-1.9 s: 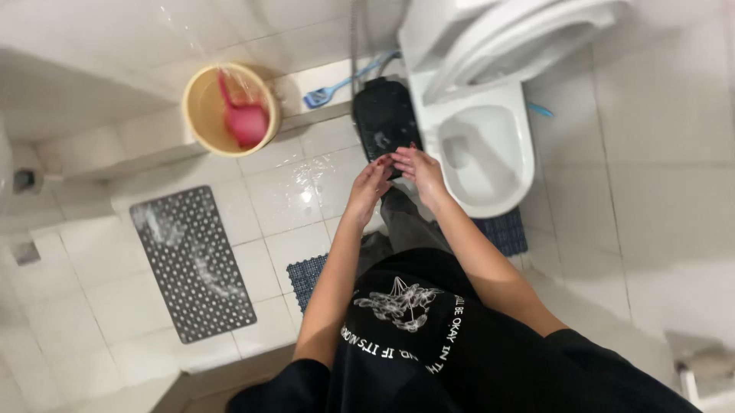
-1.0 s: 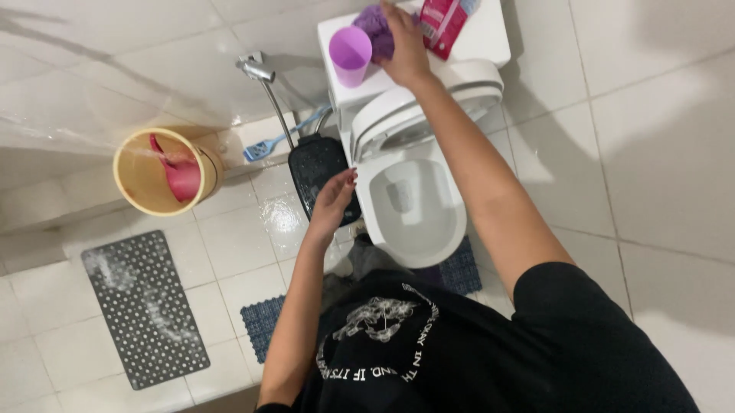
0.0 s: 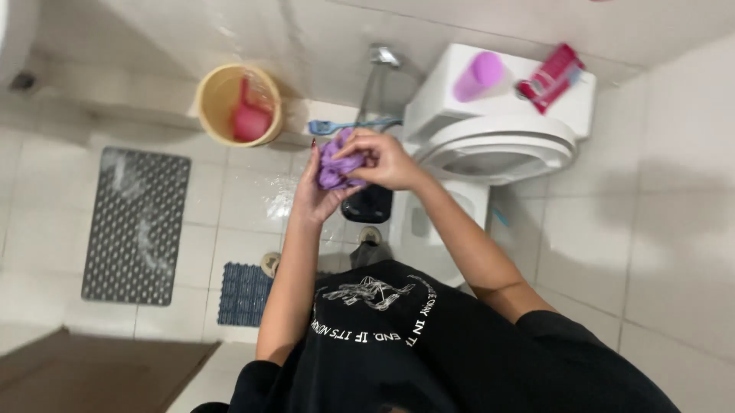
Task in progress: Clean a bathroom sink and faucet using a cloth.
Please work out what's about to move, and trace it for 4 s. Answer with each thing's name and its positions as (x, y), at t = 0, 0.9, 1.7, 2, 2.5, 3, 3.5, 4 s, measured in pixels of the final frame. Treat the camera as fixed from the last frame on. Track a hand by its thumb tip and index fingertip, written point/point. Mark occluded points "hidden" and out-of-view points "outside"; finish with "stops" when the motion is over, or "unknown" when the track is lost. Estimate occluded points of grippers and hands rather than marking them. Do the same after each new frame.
purple cloth: (340, 163) (212, 169) (116, 39) outside outside outside outside outside
left hand: (313, 147)/(347, 139) (179, 164)/(207, 151) outside outside outside outside outside outside
right hand: (349, 175)/(337, 158) (274, 134)/(267, 126) outside outside outside outside outside outside

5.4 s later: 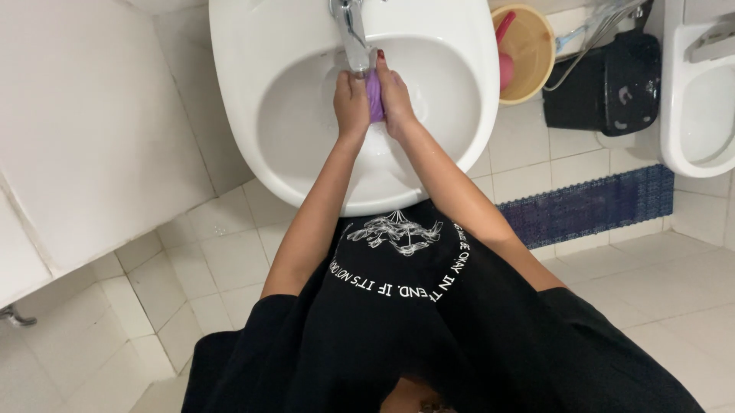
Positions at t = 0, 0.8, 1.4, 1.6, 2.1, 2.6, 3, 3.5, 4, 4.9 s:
purple cloth: (374, 96) (355, 102) (350, 91) (355, 90) (358, 93) (363, 81) (353, 88) (359, 108) (350, 97) (366, 112)
left hand: (355, 77)/(359, 73) (339, 75)/(365, 85) (338, 90)/(346, 86) (321, 78)/(347, 76) (336, 70)/(357, 74) (312, 79)/(320, 70) (330, 70)/(353, 67) (338, 76)/(352, 84) (338, 72)/(334, 71) (340, 74)/(358, 94)
right hand: (383, 59)/(371, 78) (360, 74)/(356, 72) (350, 100)/(357, 81) (361, 84)/(372, 81) (354, 70)/(358, 78) (412, 46)/(398, 65) (333, 81)/(342, 71) (368, 56)/(370, 54) (344, 103)/(348, 78) (363, 63)/(359, 70)

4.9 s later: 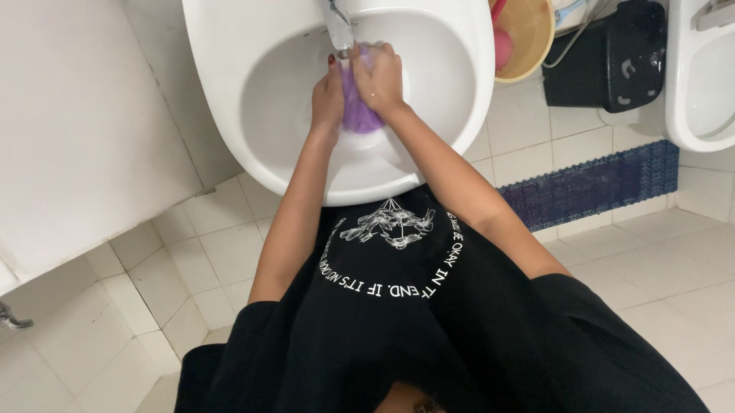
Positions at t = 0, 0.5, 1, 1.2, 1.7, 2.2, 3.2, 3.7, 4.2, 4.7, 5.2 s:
purple cloth: (358, 99) (340, 87) (336, 75) (336, 77) (336, 91) (333, 73) (350, 100) (348, 89) (335, 81) (346, 109) (335, 82)
left hand: (330, 59)/(350, 80) (331, 70)/(333, 65) (298, 56)/(317, 51) (313, 63)/(331, 61) (308, 67)/(326, 67) (333, 70)/(306, 54) (332, 62)/(347, 85) (316, 67)/(322, 58) (313, 80)/(328, 74) (344, 84)/(341, 92) (292, 52)/(320, 46)
right hand: (352, 47)/(349, 54) (332, 85)/(334, 58) (326, 75)/(332, 58) (313, 81)/(333, 80) (344, 55)/(353, 53) (333, 80)/(351, 41) (360, 62)/(360, 69) (345, 70)/(354, 63) (312, 70)/(325, 80) (346, 57)/(345, 43) (342, 68)/(345, 87)

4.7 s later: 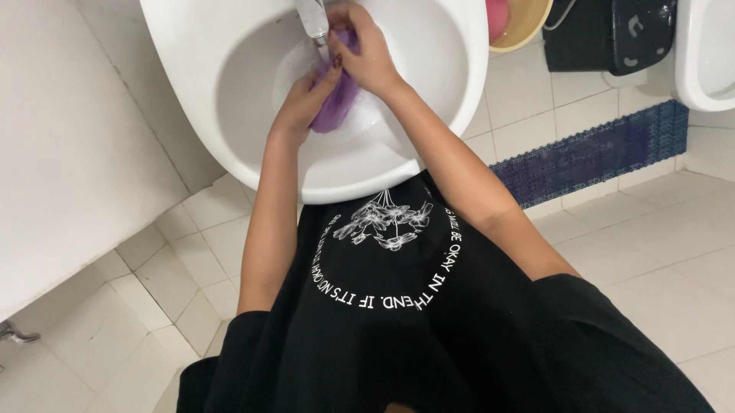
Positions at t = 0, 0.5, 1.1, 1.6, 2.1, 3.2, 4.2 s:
purple cloth: (336, 92) (323, 63) (343, 80) (347, 61) (355, 53) (350, 36) (355, 61)
left hand: (332, 64)/(331, 72) (272, 33)/(302, 23) (315, 46)/(336, 56) (340, 57)/(345, 77) (331, 38)/(335, 31) (337, 34)/(336, 18) (321, 19)/(343, 16)
right hand: (332, 34)/(330, 17) (329, 46)/(334, 67) (336, 39)/(337, 46) (347, 62)/(353, 11) (352, 84)/(351, 46) (363, 58)/outside (338, 25)/(348, 41)

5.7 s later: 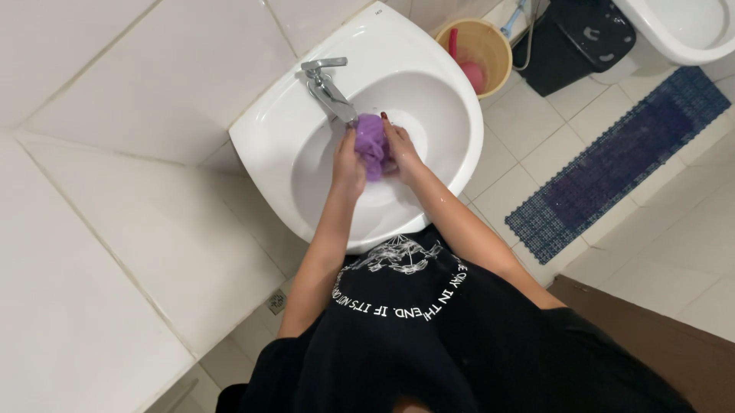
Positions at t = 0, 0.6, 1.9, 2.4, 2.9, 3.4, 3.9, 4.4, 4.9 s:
purple cloth: (371, 145) (362, 155) (357, 147) (360, 153) (377, 155) (368, 148) (366, 155) (370, 170) (368, 159)
left hand: (352, 130)/(366, 127) (348, 148)/(365, 144) (341, 150)/(347, 141) (342, 136)/(361, 131) (367, 123)/(371, 120) (345, 137)/(369, 140) (343, 135)/(352, 124) (362, 134)/(374, 130) (331, 129)/(342, 125)
right hand: (387, 120)/(383, 128) (345, 158)/(355, 155) (375, 154)/(372, 148) (356, 147)/(354, 128) (379, 118)/(381, 127) (375, 112)/(360, 117) (369, 128)/(366, 139) (371, 127)/(365, 138) (376, 126)/(368, 141)

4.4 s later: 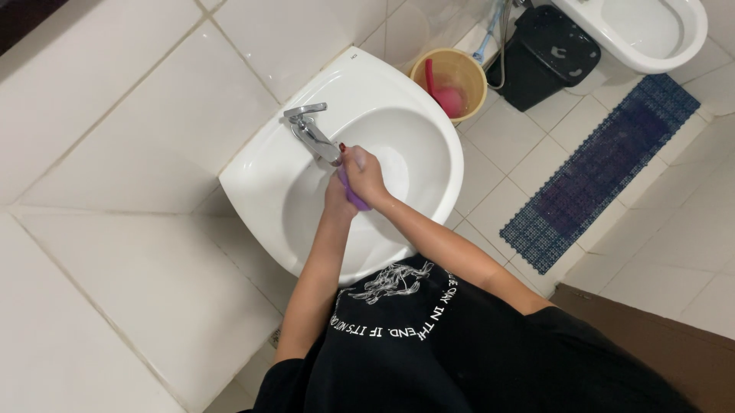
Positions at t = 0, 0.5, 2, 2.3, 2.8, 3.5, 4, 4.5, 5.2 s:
purple cloth: (353, 193) (349, 182) (352, 171) (358, 169) (359, 204) (345, 177) (336, 159) (346, 154) (345, 172)
left hand: (342, 160)/(354, 154) (312, 158)/(321, 154) (339, 159)/(351, 156) (336, 163)/(337, 160) (372, 178)/(363, 190) (404, 201)/(406, 190) (321, 170)/(314, 160) (311, 151)/(323, 154) (313, 149)/(331, 144)
right hand: (346, 152)/(343, 163) (353, 151)/(348, 166) (335, 175)/(346, 165) (361, 149)/(362, 147) (340, 164)/(349, 178) (321, 182)/(345, 191) (344, 130)/(333, 123) (362, 132)/(342, 111) (349, 143)/(346, 149)

